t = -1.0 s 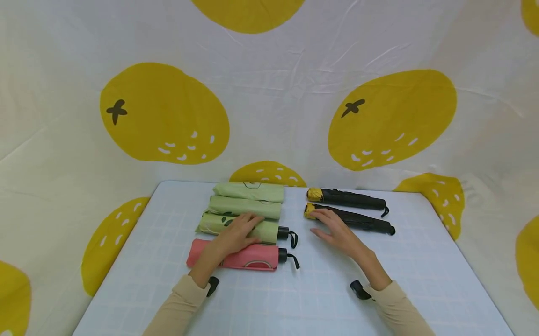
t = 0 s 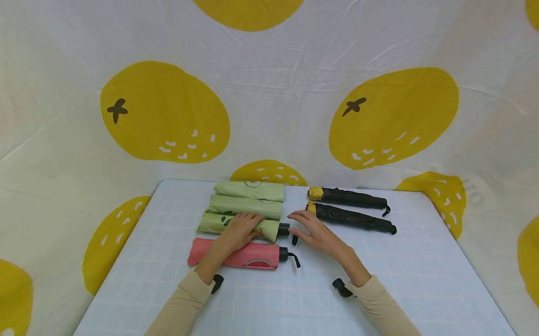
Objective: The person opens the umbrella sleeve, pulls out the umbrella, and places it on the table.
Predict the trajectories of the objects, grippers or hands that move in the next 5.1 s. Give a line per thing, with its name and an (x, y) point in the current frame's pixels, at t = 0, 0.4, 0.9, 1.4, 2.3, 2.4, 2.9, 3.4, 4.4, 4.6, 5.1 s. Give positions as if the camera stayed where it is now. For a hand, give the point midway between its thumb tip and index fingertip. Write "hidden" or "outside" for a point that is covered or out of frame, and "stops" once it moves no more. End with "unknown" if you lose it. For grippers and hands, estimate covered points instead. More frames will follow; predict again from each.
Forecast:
black folded umbrella with pink tip: (284, 230) (288, 225) (290, 226) (292, 225) (296, 229) stops

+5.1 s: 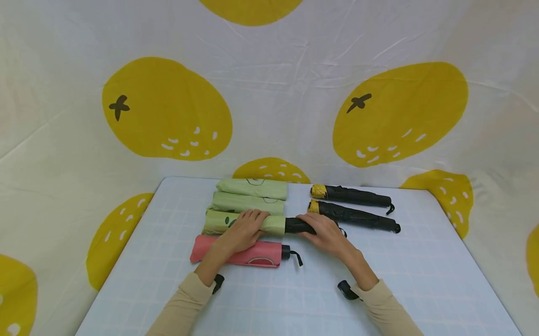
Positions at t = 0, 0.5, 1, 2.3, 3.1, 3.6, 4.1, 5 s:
black folded umbrella with pink tip: (301, 225) (303, 224) (307, 227) (322, 230) (340, 232) (353, 234) stops
left hand: (267, 226) (269, 224) (272, 226) (262, 226) (261, 228) (263, 228) (260, 229) (261, 241)
right hand: (298, 228) (294, 227) (291, 228) (310, 230) (333, 233) (349, 235) (352, 234) (342, 235)

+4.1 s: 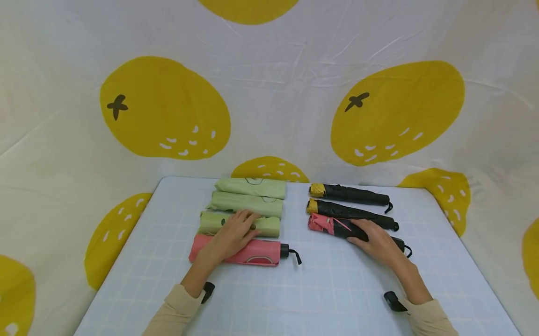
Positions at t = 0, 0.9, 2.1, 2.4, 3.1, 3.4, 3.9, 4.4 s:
left hand: (258, 228) (260, 240) (260, 253) stops
right hand: (350, 233) (340, 234) (303, 246) (297, 245) (281, 255) (285, 253) (294, 253) (298, 252)

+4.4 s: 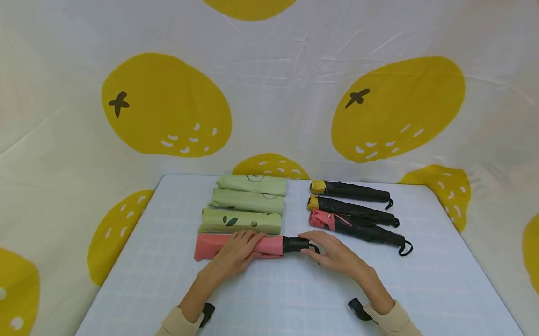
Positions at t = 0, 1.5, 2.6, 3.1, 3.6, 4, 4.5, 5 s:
right hand: (300, 248) (296, 248) (298, 251) (292, 252) (289, 252) (292, 252) stops

